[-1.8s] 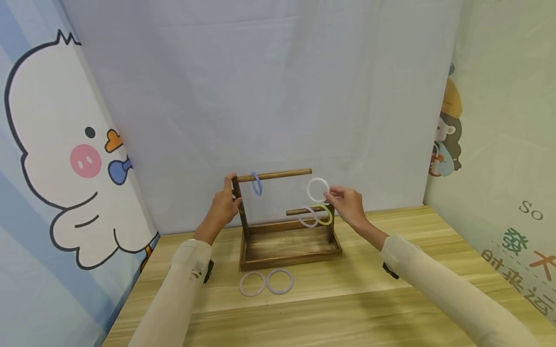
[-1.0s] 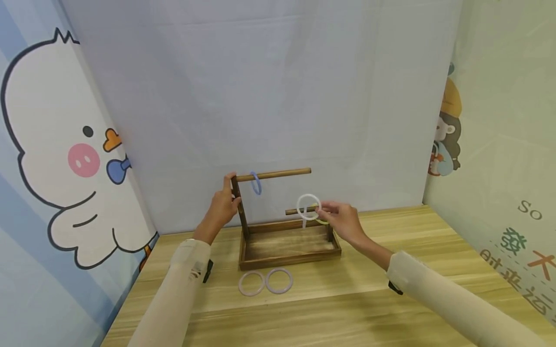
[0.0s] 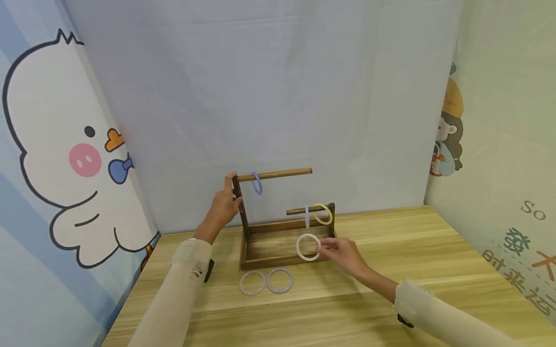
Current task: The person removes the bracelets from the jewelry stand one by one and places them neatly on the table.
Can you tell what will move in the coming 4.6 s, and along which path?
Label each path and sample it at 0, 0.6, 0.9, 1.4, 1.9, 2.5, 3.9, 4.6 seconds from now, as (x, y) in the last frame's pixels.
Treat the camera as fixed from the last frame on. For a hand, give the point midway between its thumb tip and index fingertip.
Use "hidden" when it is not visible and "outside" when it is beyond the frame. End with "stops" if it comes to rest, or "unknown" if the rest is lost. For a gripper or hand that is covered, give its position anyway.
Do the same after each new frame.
white bracelet: (308, 247) (307, 262) (306, 268) (306, 272) stops
right hand: (312, 242) (311, 256) (311, 260) (311, 263) (311, 267) (312, 266) (284, 225) (271, 211)

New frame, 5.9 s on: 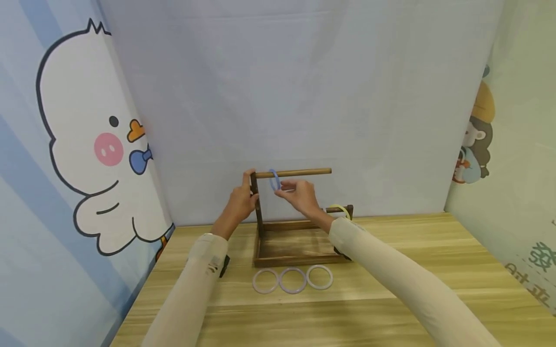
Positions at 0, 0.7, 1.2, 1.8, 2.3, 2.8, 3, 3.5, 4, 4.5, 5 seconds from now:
blue bracelet: (275, 181) (277, 181) (284, 181) (298, 180) (310, 180) (317, 179) (321, 179) (331, 178) (339, 180) (347, 187) (345, 195)
right hand: (274, 187) (278, 183) (285, 183) (299, 182) (312, 182) (319, 181) (322, 180) (331, 179) (340, 180) (347, 188) (346, 195)

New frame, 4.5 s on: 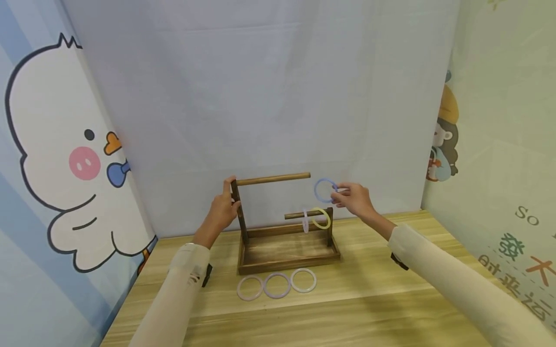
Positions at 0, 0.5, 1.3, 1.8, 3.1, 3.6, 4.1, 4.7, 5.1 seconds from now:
blue bracelet: (326, 190) (325, 198) (323, 210) (322, 225) (327, 264) (329, 271) stops
right hand: (326, 190) (326, 197) (325, 209) (325, 222) (327, 257) (330, 263) (332, 267) (332, 265) (327, 250)

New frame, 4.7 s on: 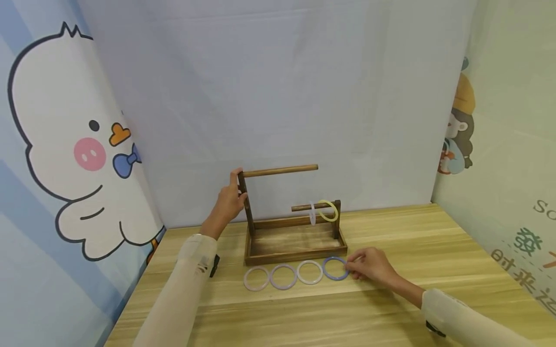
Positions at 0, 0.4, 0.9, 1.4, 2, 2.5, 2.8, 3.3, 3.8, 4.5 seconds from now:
pale lavender bracelet: (313, 213) (313, 213) (313, 213) (313, 213) (310, 213) (309, 213) (311, 213) (307, 215) (298, 216) (284, 219)
right hand: (339, 259) (334, 244) (318, 229) (307, 222) (302, 218) (301, 216) (302, 216) (305, 214) (298, 215) (287, 219)

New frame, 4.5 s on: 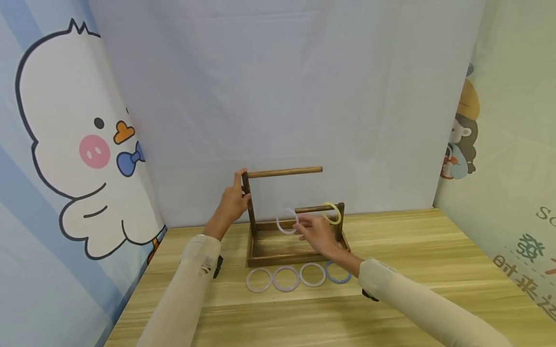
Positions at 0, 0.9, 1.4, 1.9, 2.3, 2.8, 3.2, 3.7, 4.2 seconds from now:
pale lavender bracelet: (288, 221) (275, 249) (270, 267) (265, 284) (264, 294) (267, 302) stops
right hand: (290, 220) (280, 243) (274, 259) (271, 274) (271, 281) (274, 285) (276, 288) stops

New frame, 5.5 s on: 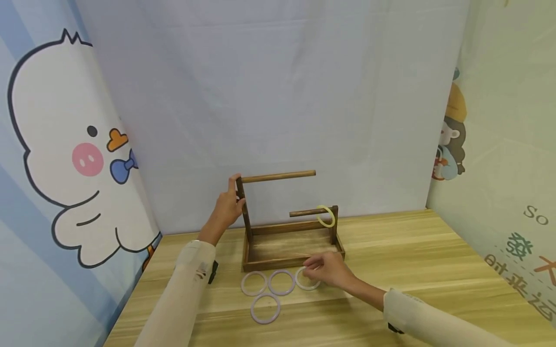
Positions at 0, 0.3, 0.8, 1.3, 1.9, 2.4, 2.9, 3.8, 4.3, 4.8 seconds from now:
yellow bracelet: (326, 216) (326, 216) (326, 216) (326, 216) (326, 216) (323, 216) (316, 219) (297, 221) (289, 222) (287, 231)
right hand: (299, 264) (308, 255) (317, 242) (327, 230) (326, 221) (325, 220) (317, 222) (299, 224) (294, 222) (293, 229)

